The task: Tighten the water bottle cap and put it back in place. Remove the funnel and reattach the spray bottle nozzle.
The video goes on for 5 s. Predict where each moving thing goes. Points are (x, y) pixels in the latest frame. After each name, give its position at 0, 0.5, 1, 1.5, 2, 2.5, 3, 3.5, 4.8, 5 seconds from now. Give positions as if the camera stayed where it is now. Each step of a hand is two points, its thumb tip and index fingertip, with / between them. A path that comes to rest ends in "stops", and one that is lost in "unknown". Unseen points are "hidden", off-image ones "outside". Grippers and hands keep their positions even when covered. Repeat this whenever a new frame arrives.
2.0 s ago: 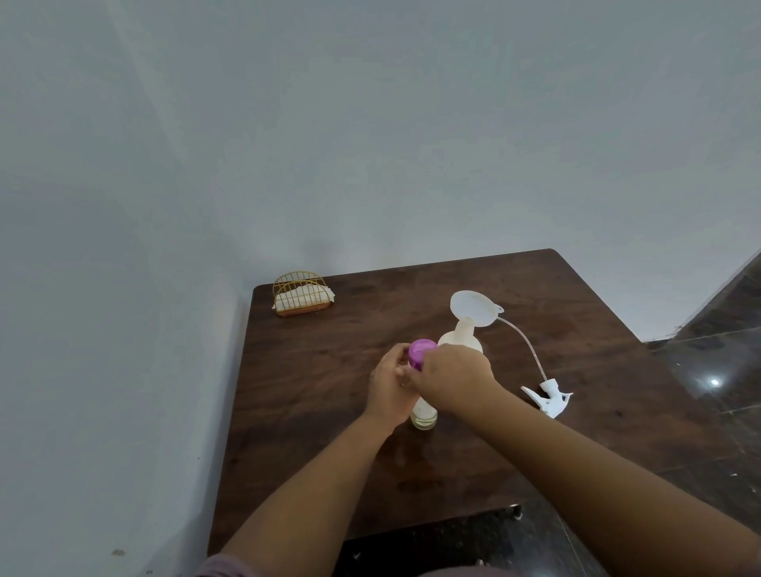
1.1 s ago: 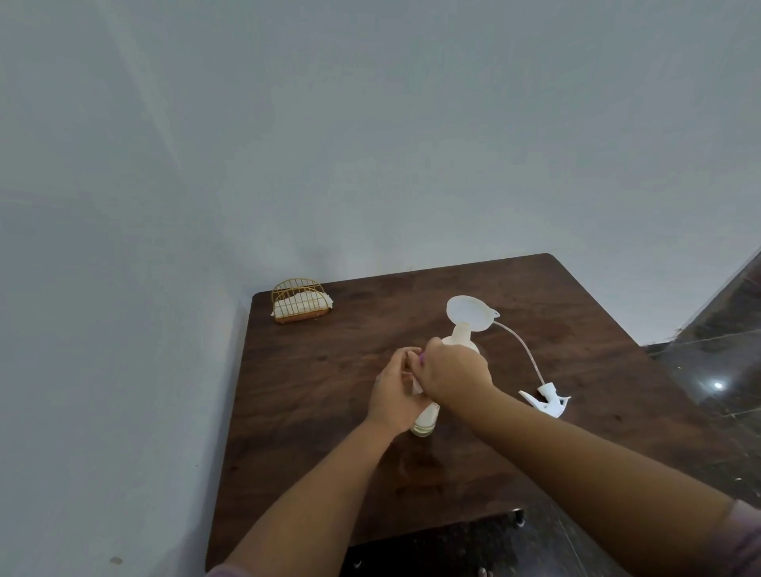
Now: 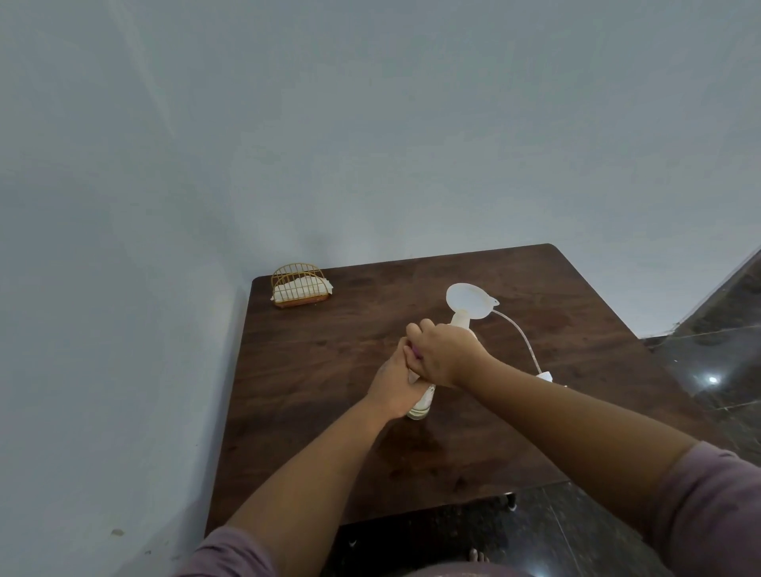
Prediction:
clear water bottle: (421, 388) (418, 384) (415, 378) (417, 378) (394, 318) (361, 248) (355, 259) stops
purple bottle cap: (417, 351) (415, 343) (415, 342) (419, 342) (395, 281) (356, 215) (351, 229) stops
translucent white spray bottle: (463, 330) (463, 330) (463, 330) (463, 330) (463, 330) (463, 330) (463, 330) (463, 330) (463, 330) (464, 345)
left hand: (436, 377)/(424, 345) (435, 376)/(419, 345) (425, 376)/(409, 345) (424, 386)/(412, 353) (408, 319)/(394, 296) (367, 237)/(355, 236) (360, 248)/(345, 244) (363, 249)/(331, 229) (438, 296)/(442, 297) (446, 332)/(441, 310)
right hand: (403, 340)/(418, 341) (397, 342)/(415, 334) (395, 369)/(417, 349) (402, 375)/(414, 353) (384, 308)/(402, 277) (353, 224)/(358, 214) (353, 237)/(358, 226) (359, 242)/(369, 217) (473, 300)/(488, 282) (480, 307)/(477, 289)

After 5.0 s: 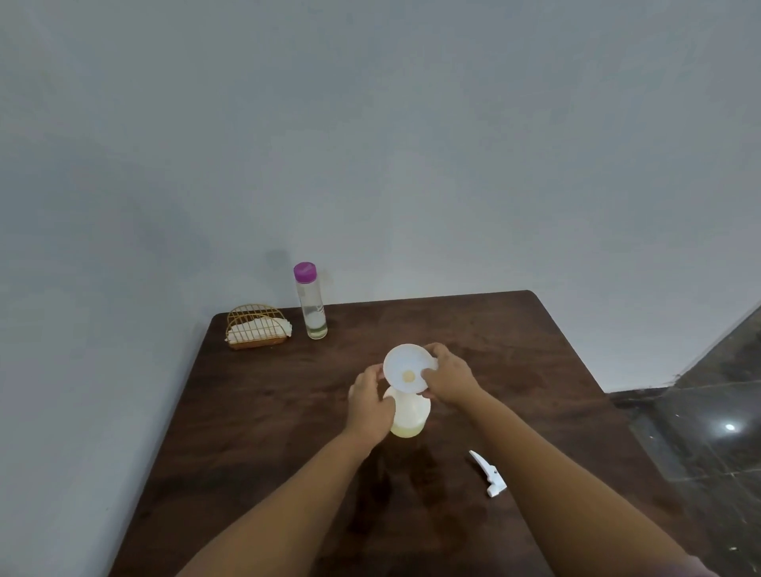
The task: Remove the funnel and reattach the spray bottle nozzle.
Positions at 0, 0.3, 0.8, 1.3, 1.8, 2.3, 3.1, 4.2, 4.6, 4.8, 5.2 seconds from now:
white plastic funnel: (409, 368) (408, 367) (409, 358) (409, 354) (409, 356) (409, 357) (396, 315) (361, 309) (360, 317) stops
left hand: (389, 396)/(386, 369) (419, 392)/(404, 376) (414, 386)/(403, 374) (412, 385)/(400, 371) (414, 386)/(400, 371) (414, 388)/(399, 374) (370, 297)/(379, 307) (356, 315)/(350, 304) (354, 325)/(347, 309) (353, 328)/(343, 307) (374, 334)/(353, 314)
right hand: (425, 371)/(426, 349) (428, 357)/(425, 347) (430, 356)/(425, 340) (429, 350)/(424, 335) (429, 353)/(425, 339) (431, 352)/(428, 337) (418, 313)/(410, 313) (376, 307)/(376, 301) (379, 315)/(375, 312) (379, 317)/(377, 312) (393, 323)/(391, 312)

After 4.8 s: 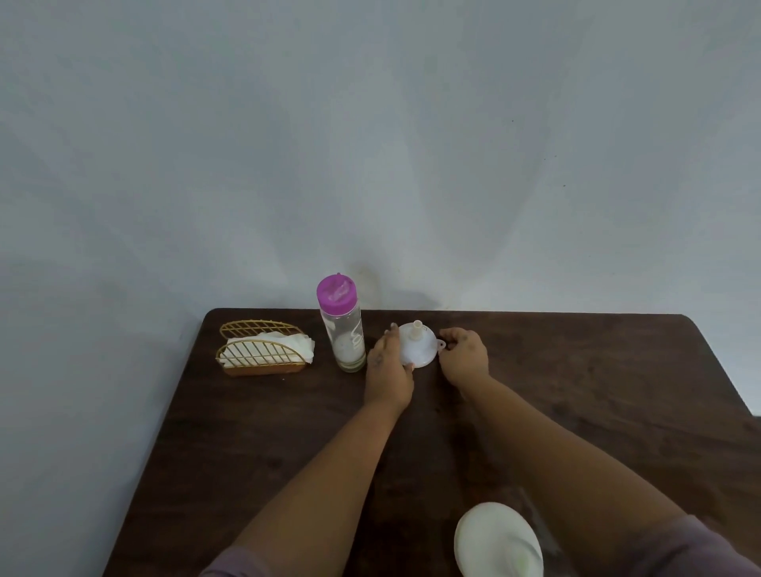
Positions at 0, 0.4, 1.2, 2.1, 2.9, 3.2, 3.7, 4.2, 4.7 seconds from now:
translucent white spray bottle: (498, 545) (498, 545) (498, 545) (498, 545) (498, 545) (498, 545) (502, 559) (499, 557) outside
left hand: (406, 363)/(391, 324) (445, 403)/(412, 361) outside outside/(478, 564) (559, 551)/(568, 551) (545, 559)/(543, 539) outside/(529, 538) outside/(505, 527) outside/(525, 552)
right hand: (445, 346)/(442, 333) (474, 378)/(472, 356) outside outside outside outside outside outside/(520, 576) outside/(520, 554)

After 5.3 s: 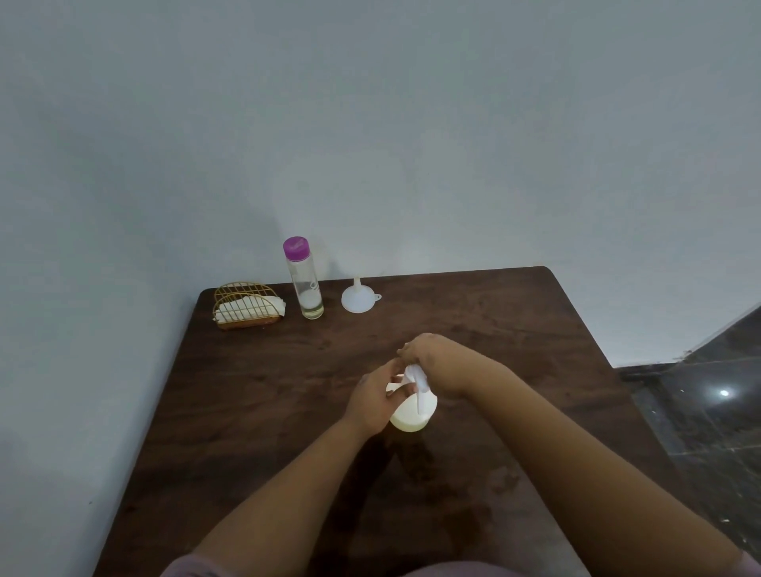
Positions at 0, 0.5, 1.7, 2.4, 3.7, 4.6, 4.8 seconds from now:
white trigger spray nozzle with tube: (416, 378) (399, 368) (399, 363) (403, 382) (426, 363) (423, 372) (423, 373)
left hand: (413, 382)/(411, 363) (416, 392)/(411, 381) (418, 394)/(411, 373) (420, 396)/(412, 377) (412, 393)/(407, 374) (421, 403)/(411, 385) (420, 393)/(410, 385)
right hand: (422, 381)/(399, 368) (419, 377)/(417, 368) (411, 352)/(411, 345) (419, 368)/(417, 365) (408, 373)/(435, 371) (407, 391)/(426, 387) (416, 388)/(424, 398)

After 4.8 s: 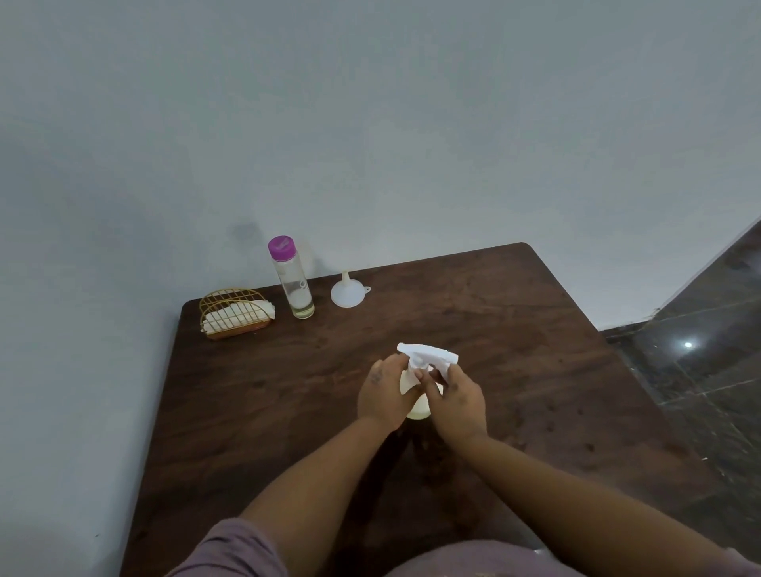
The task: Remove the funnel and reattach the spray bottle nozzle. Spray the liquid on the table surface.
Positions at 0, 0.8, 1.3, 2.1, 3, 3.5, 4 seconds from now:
white trigger spray nozzle with tube: (427, 356) (424, 363) (423, 363) (429, 375) (454, 409) (470, 432) (486, 442)
translucent white spray bottle: (419, 395) (421, 396) (420, 397) (435, 462) (446, 526) (518, 551) (544, 559)
left hand: (425, 376)/(413, 370) (422, 386)/(416, 369) (423, 384)/(414, 364) (450, 489)/(439, 408) (476, 476)/(476, 441) (525, 512)/(518, 493) (549, 511)/(527, 481)
right hand: (422, 371)/(431, 380) (424, 375)/(420, 370) (413, 374)/(415, 365) (427, 385)/(434, 380) (422, 415)/(418, 426) (449, 435)/(470, 439) (463, 460)/(484, 446)

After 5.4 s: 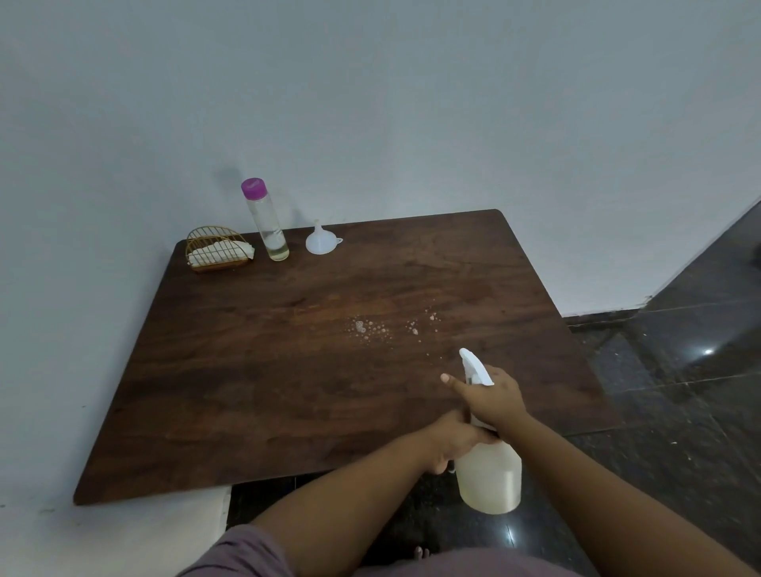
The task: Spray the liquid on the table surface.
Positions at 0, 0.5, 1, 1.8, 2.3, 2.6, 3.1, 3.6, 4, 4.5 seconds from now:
white trigger spray nozzle with tube: (476, 369) (461, 370) (441, 369) (422, 376) (419, 389) (428, 378) (454, 358) (439, 280) (402, 215) (378, 190)
translucent white spray bottle: (487, 471) (486, 471) (479, 470) (466, 469) (488, 478) (482, 472) (483, 461) (435, 354) (390, 277) (369, 224)
left hand: (504, 442)/(504, 421) (498, 435)/(488, 415) (481, 429)/(475, 411) (471, 438)/(465, 419) (485, 442)/(485, 435) (477, 434)/(477, 423) (490, 422)/(488, 415) (456, 336)/(448, 314) (402, 262)/(386, 240) (346, 230)/(338, 214)
right hand: (443, 374)/(467, 380) (430, 382)/(452, 377) (418, 382)/(439, 374) (395, 391)/(413, 377) (392, 401)/(420, 404) (400, 389)/(427, 383) (423, 361)/(443, 367) (411, 317)/(433, 306) (379, 238)/(384, 245) (365, 202)/(387, 201)

